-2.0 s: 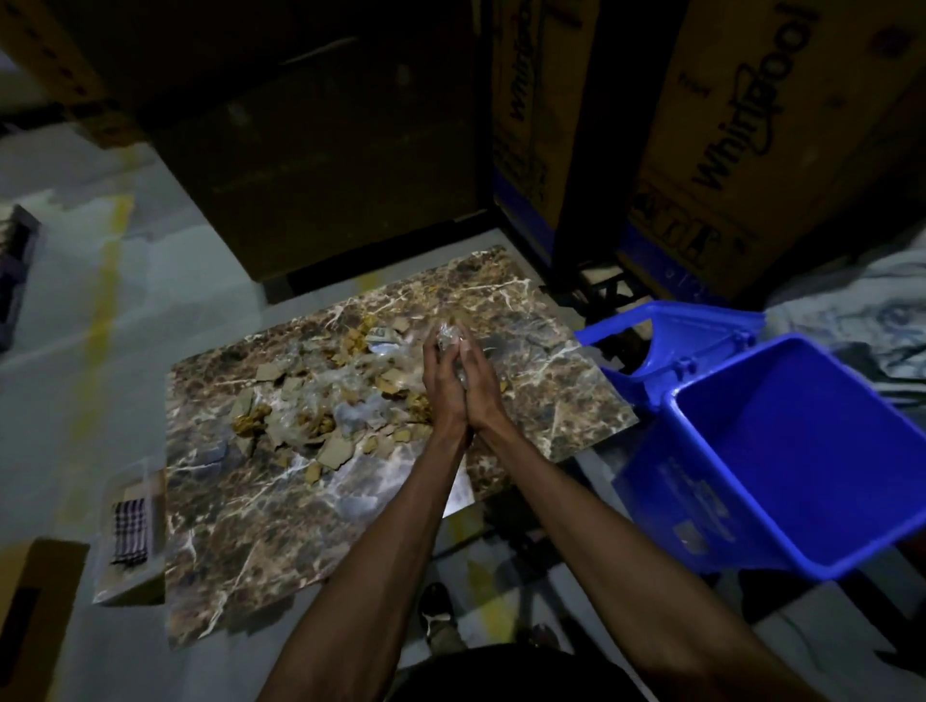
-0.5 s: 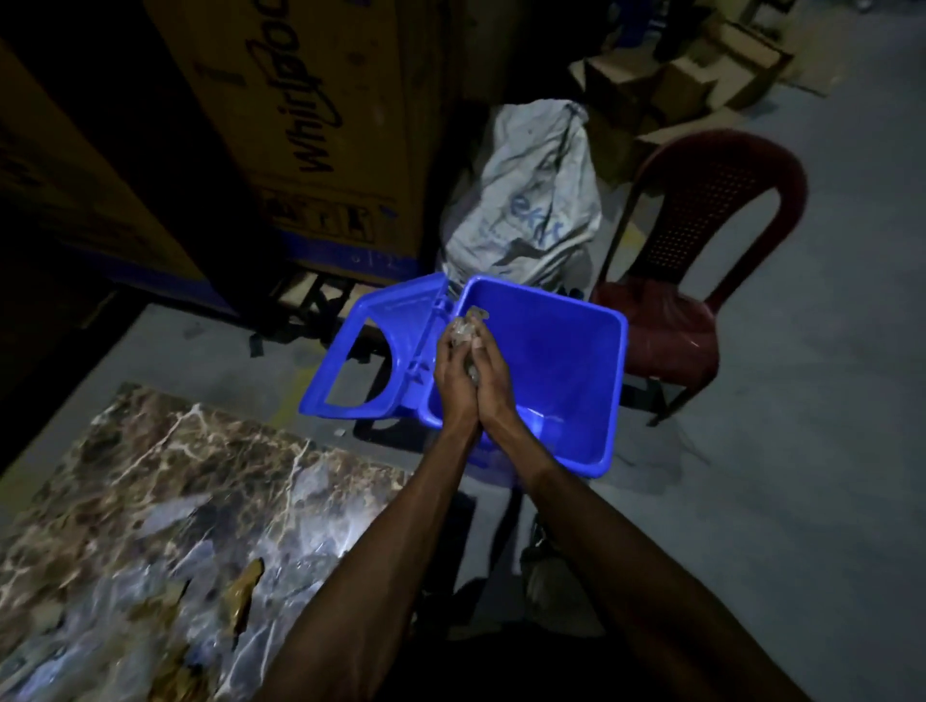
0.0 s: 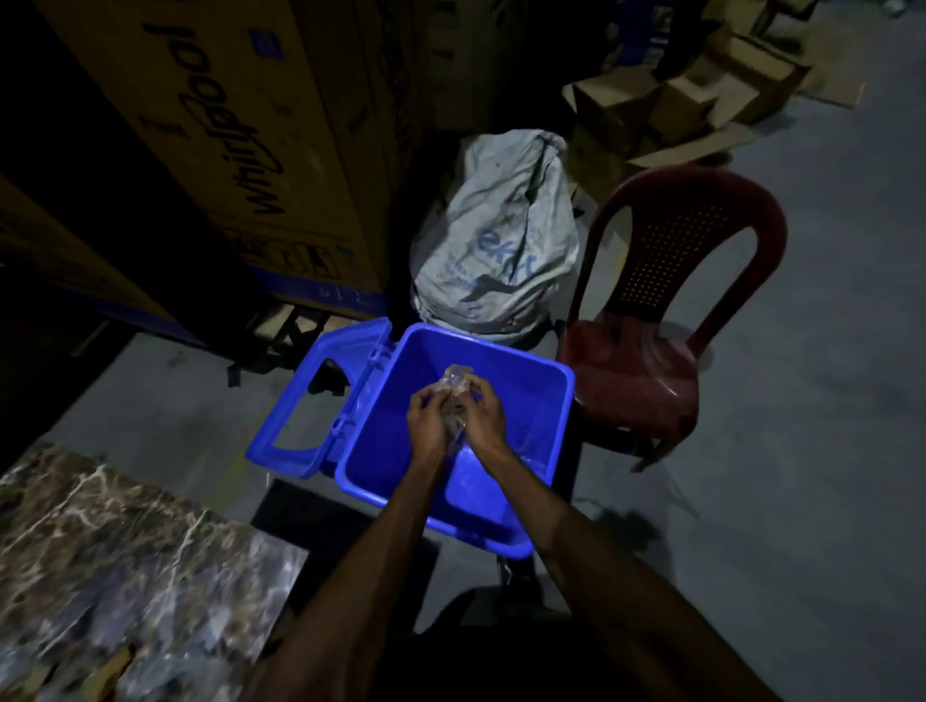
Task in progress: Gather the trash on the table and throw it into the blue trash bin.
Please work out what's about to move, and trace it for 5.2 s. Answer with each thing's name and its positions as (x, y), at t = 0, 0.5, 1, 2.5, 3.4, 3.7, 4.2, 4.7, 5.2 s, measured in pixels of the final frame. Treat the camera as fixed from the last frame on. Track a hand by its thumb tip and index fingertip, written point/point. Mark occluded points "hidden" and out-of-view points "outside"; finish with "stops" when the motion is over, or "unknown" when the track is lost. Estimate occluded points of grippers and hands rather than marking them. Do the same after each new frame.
handful of clear plastic and cardboard scraps: (456, 391) (481, 391) (487, 485) hidden hidden hidden hidden hidden hidden
left hand: (443, 398)/(442, 391) (450, 419)/(446, 416) (431, 454)/(430, 449) outside outside unknown
right hand: (463, 395)/(466, 384) (497, 398)/(494, 386) (474, 408)/(480, 390) (219, 691)/(213, 641) outside/(68, 673) unknown

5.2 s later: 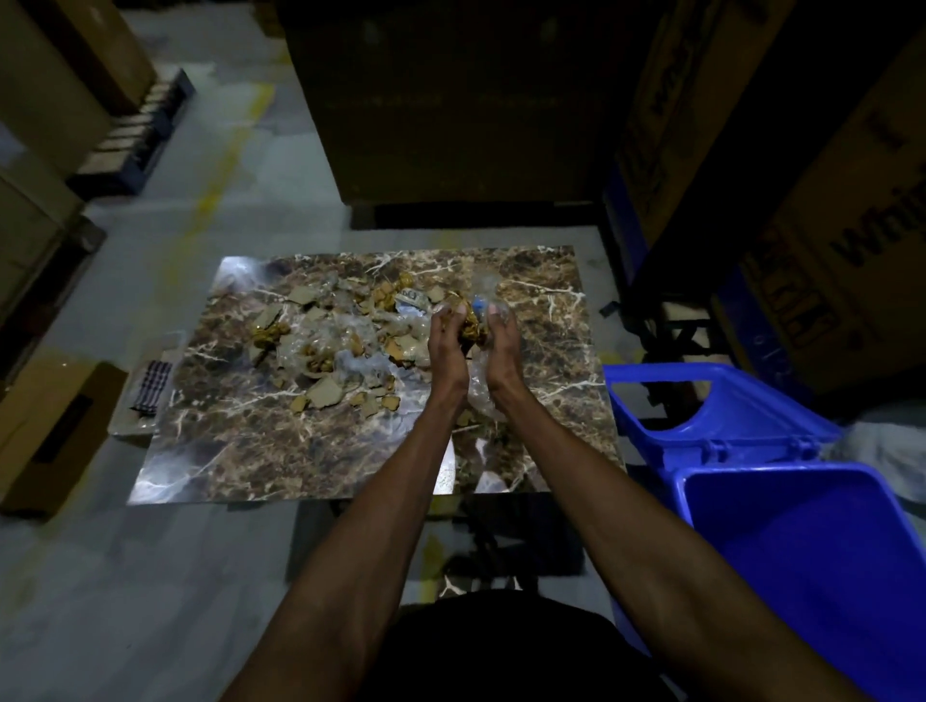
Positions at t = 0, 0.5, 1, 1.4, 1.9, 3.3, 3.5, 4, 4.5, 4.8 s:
handful of brown tape and clear plastic scraps: (475, 321) (614, 359) (871, 472) (919, 547) (854, 643) hidden hidden hidden hidden hidden
left hand: (462, 313)/(461, 317) (605, 352)/(606, 355) (875, 473)/(888, 485) (915, 551)/(903, 528) (865, 551)/(843, 530) (393, 613)/(376, 595) (363, 558)/(346, 543) (351, 467)/(339, 455) (320, 411)/(294, 390) (347, 406)/(320, 384)
right hand: (483, 303)/(485, 306) (631, 353)/(617, 354) (851, 480)/(827, 465) (919, 565)/outside (896, 598)/(914, 583) (417, 579)/(422, 556) (395, 530)/(399, 511) (403, 456)/(406, 441) (451, 422)/(475, 406) (440, 407)/(476, 395)

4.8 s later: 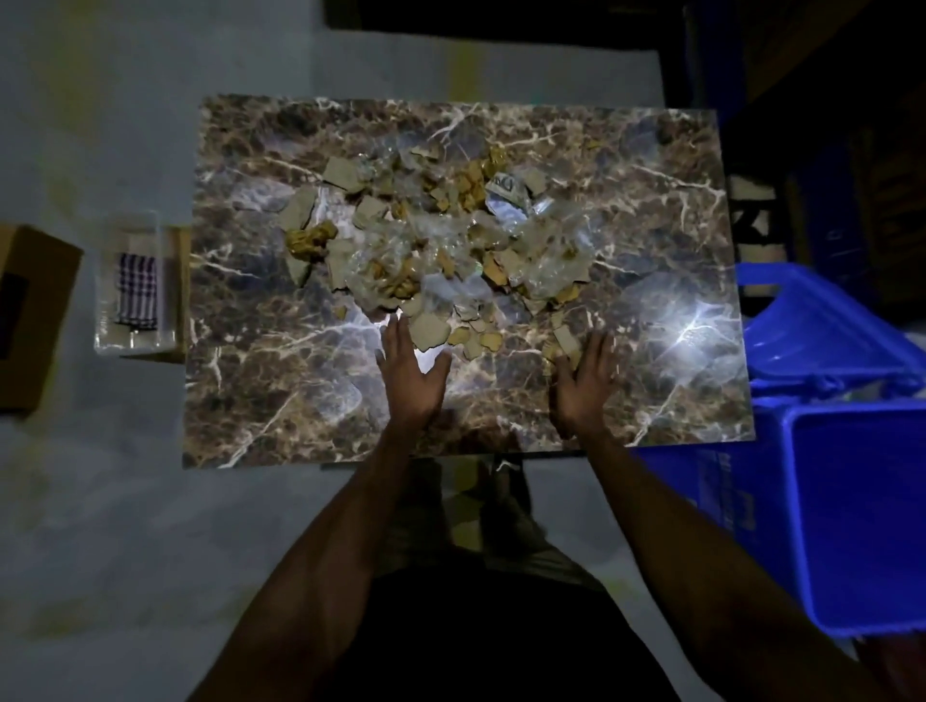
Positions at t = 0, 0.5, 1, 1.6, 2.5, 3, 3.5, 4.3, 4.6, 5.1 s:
handful of cardboard pieces and clear plastic: (477, 337) (528, 347) (530, 348) (531, 346) (698, 299) outside outside outside outside outside
left hand: (445, 350)/(401, 317) (489, 350)/(456, 329) (518, 352)/(510, 332) (525, 347)/(526, 329) (666, 305)/(675, 273) (922, 475)/outside outside outside outside outside
right hand: (561, 352)/(597, 333) (565, 368)/(582, 340) (546, 349)/(557, 327) (522, 351)/(528, 335) (679, 307)/(657, 279) (921, 461)/(893, 431) outside outside outside outside

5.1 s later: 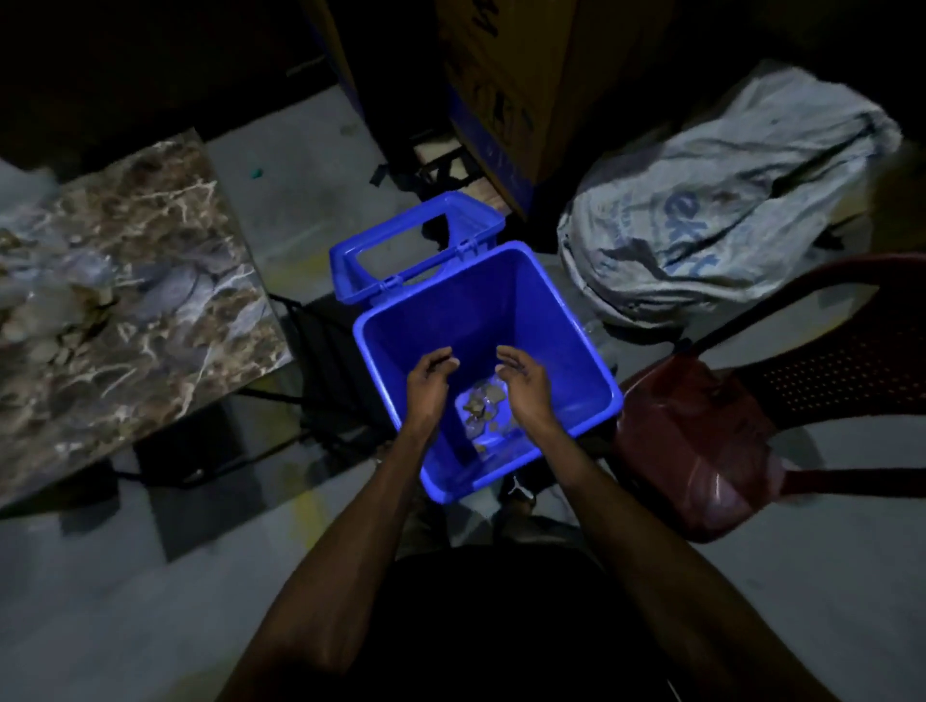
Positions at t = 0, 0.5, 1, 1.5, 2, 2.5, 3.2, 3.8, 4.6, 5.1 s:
left hand: (455, 368)/(452, 358) (378, 465)/(371, 447) (258, 625)/(240, 595) (133, 636)/(113, 617) outside (12, 472)/outside outside outside outside outside
right hand: (503, 377)/(500, 359) (399, 450)/(389, 428) (281, 614)/(264, 576) (166, 604)/(141, 574) outside (123, 436)/(116, 425) (6, 414)/(9, 395) outside outside outside

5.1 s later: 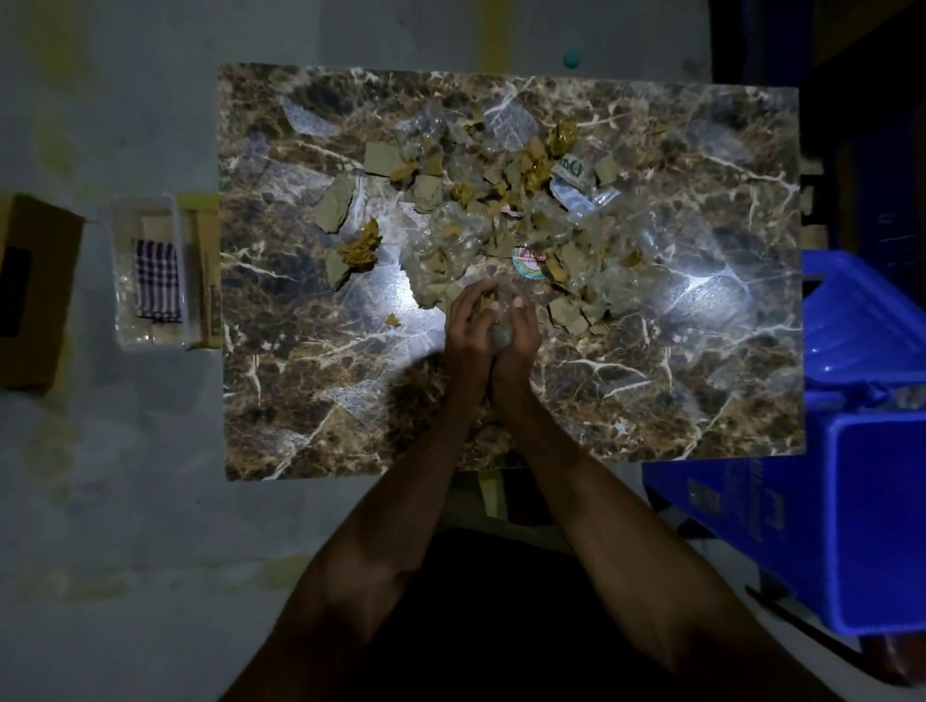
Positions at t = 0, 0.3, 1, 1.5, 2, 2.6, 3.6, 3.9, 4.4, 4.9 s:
handful of crumpled plastic and brown scraps: (493, 313) (496, 299) (593, 283) (727, 371) (784, 533) (858, 614) (810, 497) (770, 481) stops
left hand: (495, 307)/(497, 285) (503, 302)/(502, 277) (708, 413)/(696, 361) (878, 587)/(888, 531) outside outside outside outside outside (869, 639)/(869, 618)
right hand: (513, 313)/(504, 301) (507, 300)/(503, 284) (696, 400)/(687, 366) (897, 607)/(916, 579) outside outside outside outside outside outside/(910, 615)

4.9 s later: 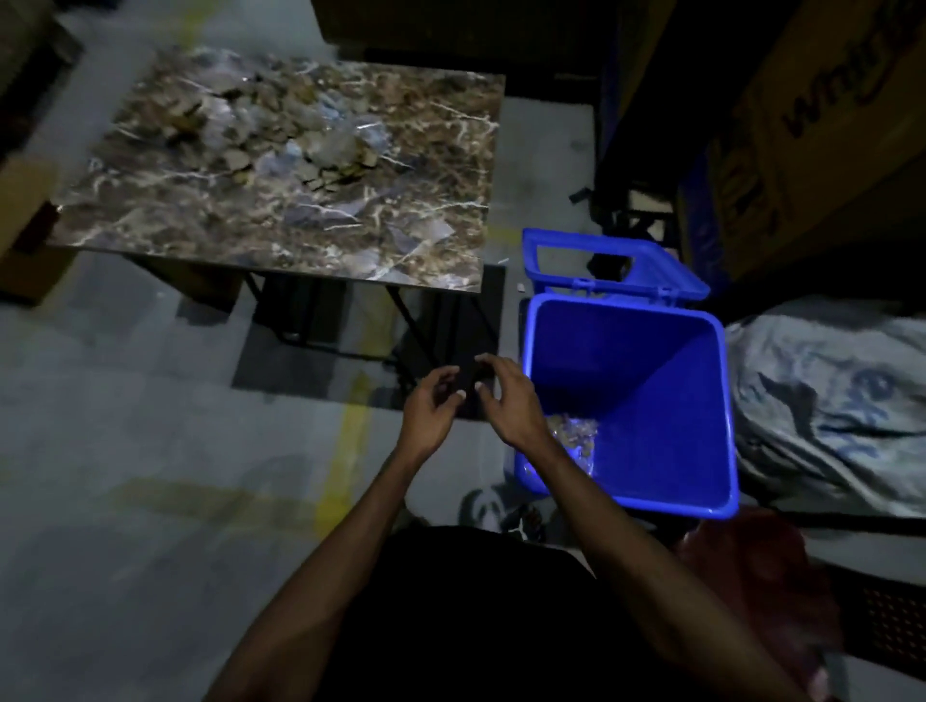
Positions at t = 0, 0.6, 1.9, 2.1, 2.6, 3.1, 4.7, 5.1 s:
handful of yellow-brown tape and cardboard scraps: hidden hidden (187, 123) (187, 123) (187, 123) (212, 131) (292, 165) (283, 126)
left hand: (459, 397)/(459, 375) (311, 366)/(310, 336) (254, 203)/(258, 208) (241, 174)/(240, 165) (230, 141)/(236, 125) (212, 121)/(208, 119) (278, 156)/(286, 153) (271, 118)/(285, 118)
right hand: (480, 387)/(480, 363) (339, 358)/(338, 328) (281, 211)/(296, 200) (261, 223)/(276, 205) (245, 144)/(246, 133) (298, 134)/(330, 128) (291, 168)/(299, 164) (271, 119)/(281, 116)

